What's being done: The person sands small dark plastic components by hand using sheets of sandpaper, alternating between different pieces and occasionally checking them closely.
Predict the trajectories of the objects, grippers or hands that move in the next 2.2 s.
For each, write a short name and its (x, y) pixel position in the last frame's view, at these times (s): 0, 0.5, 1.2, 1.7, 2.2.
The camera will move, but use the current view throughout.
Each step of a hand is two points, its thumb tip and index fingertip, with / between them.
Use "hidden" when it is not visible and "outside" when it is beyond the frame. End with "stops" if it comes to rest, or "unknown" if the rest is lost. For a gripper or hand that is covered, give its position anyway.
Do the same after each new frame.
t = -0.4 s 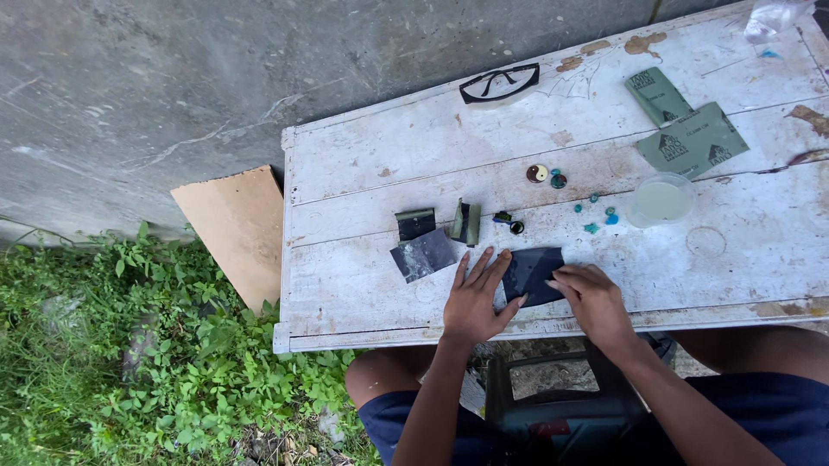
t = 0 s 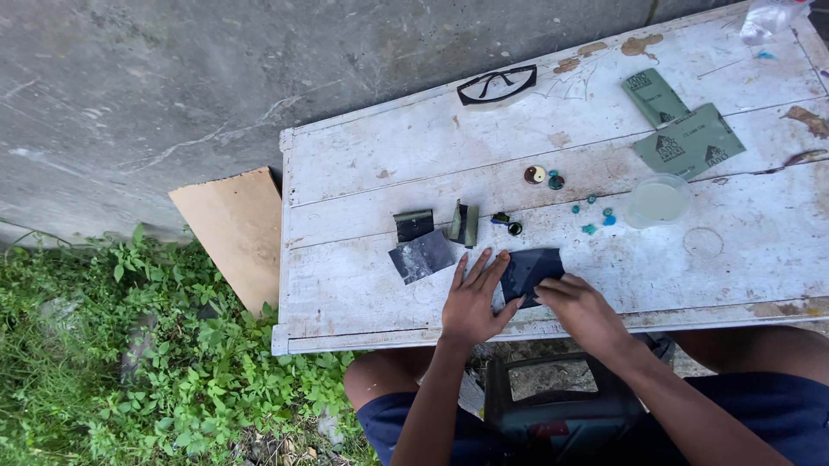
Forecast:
small dark plastic piece: (535, 290) (530, 288) (542, 277) (549, 283) (551, 284)
right hand: (541, 302)/(534, 294) (550, 303)/(532, 296) (549, 290)/(542, 278) (551, 287)/(551, 278) (551, 287)/(553, 279)

